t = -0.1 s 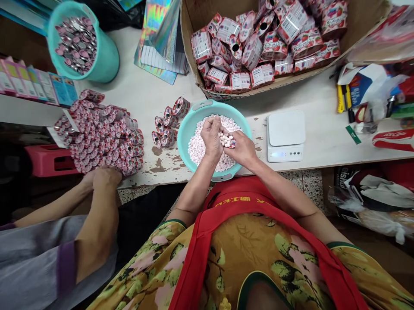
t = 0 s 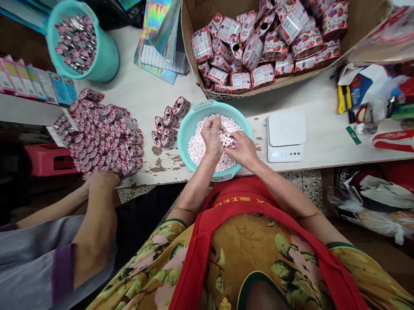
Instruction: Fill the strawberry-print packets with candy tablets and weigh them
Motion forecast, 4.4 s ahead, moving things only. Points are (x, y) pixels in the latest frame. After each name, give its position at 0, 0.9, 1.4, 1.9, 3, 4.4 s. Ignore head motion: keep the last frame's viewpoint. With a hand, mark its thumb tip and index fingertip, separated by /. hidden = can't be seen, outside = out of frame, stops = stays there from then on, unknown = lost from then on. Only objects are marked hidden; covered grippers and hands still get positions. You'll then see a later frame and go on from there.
strawberry-print packet: (232, 143) (234, 142) (290, 127) stops
strawberry-print packet: hidden hidden hidden (304, 54) (231, 143) (234, 140)
left hand: (220, 114)/(220, 125) (220, 108)/(223, 118) (231, 128)/(225, 126) (227, 131)/(225, 134) (211, 117)/(214, 126) (217, 106)/(223, 120)
right hand: (226, 147)/(227, 139) (226, 147)/(225, 136) (284, 128)/(292, 120) (292, 43)/(305, 44) (224, 148)/(225, 137) (229, 143)/(228, 133)

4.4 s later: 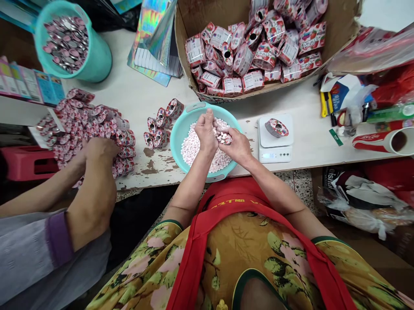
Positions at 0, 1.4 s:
handful of pale pink candy tablets: (221, 135) (229, 128)
left hand: (209, 106)/(215, 120) (223, 102)/(226, 120)

